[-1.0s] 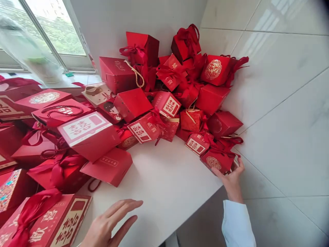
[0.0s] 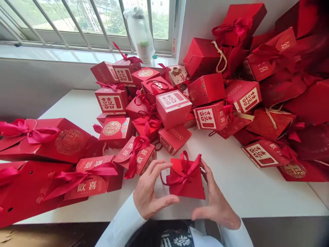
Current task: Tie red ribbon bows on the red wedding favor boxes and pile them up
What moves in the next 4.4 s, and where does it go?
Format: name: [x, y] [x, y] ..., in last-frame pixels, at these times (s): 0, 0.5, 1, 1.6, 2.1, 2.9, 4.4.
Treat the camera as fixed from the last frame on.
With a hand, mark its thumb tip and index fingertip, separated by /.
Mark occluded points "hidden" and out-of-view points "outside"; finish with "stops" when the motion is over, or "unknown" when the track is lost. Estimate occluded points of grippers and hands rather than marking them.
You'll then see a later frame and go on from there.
left hand: [179, 197]/[173, 167] [172, 176]/[172, 179] [178, 176]/[169, 182] [178, 170]/[171, 179] [178, 167]/[170, 175] [178, 170]/[175, 172] [183, 178]/[192, 179]
right hand: [193, 212]/[202, 159] [200, 173]/[196, 173] [204, 176]/[208, 180] [201, 179]/[197, 170] [197, 185]/[187, 179] [200, 198]/[190, 201] [202, 174]/[200, 174]

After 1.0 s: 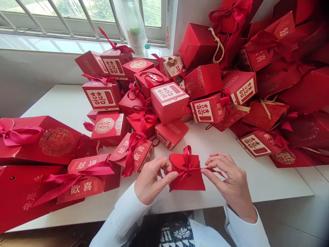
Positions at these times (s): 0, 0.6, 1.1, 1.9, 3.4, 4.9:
red favor box with ribbon bow and cord handle: [186, 172] [186, 171] [186, 171] [186, 175] [189, 177] [189, 178]
left hand: [177, 171]/[169, 177] [177, 165]/[170, 174] [177, 162]/[169, 170] [177, 165]/[174, 167] [182, 173]/[191, 173] [180, 170]/[181, 175]
right hand: [203, 169]/[207, 173] [201, 172]/[196, 164] [196, 178]/[186, 174] [199, 191]/[190, 195] [201, 167]/[199, 168] [200, 174]/[199, 181]

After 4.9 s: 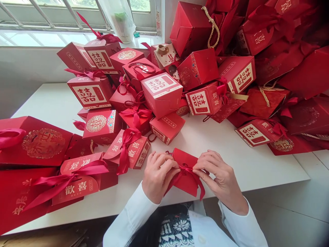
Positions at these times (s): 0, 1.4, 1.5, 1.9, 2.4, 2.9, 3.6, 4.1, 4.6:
red favor box with ribbon bow and cord handle: [185, 172] [183, 175] [183, 175] [183, 174] [183, 175] [185, 177] [187, 176] [190, 178] [187, 175]
left hand: [176, 164]/[178, 169] [168, 188]/[169, 194] [168, 189]/[167, 197] [174, 192]/[173, 200] [174, 194]/[172, 206] [174, 191]/[169, 203] [175, 191]/[169, 203] [183, 181]/[188, 177] [178, 184]/[184, 190]
right hand: [197, 167]/[195, 174] [198, 170]/[199, 154] [200, 171]/[202, 154] [209, 183]/[208, 178] [205, 181]/[209, 191] [208, 185]/[211, 195] [195, 195]/[192, 198] [216, 170]/[215, 161] [205, 167]/[208, 173]

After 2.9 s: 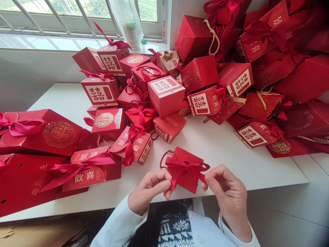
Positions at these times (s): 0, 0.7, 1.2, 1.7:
left hand: [174, 181]/[170, 193] [175, 182]/[170, 194] [183, 171]/[188, 169] [178, 177]/[184, 183]
right hand: [206, 177]/[209, 187] [194, 187]/[191, 191] [215, 165]/[213, 158] [204, 163]/[207, 170]

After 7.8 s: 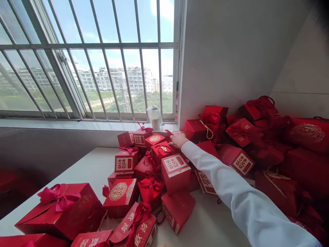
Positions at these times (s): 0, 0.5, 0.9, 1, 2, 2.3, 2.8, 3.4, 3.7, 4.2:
cartoon couple favor box with gold loop handle: [176, 142] [179, 143] [195, 156] [201, 221] outside outside outside outside outside outside
right hand: [169, 140]/[171, 137] [177, 126]/[178, 125] [217, 149]/[210, 136] [230, 204]/[218, 192] outside outside outside outside outside outside

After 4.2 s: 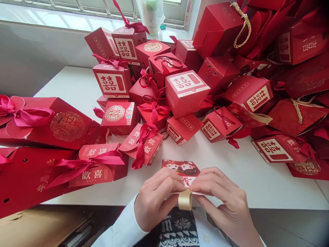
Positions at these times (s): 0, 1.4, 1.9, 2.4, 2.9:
cartoon couple favor box with gold loop handle: [182, 176] [188, 176] [191, 169] stops
left hand: [180, 190]/[185, 194] [194, 154]/[186, 153] [196, 150]/[187, 150] [189, 147]/[185, 144] [182, 149]/[180, 141]
right hand: [199, 191]/[194, 194] [194, 155]/[195, 156] [193, 147]/[191, 144] [195, 142]/[195, 146] [198, 146]/[198, 139]

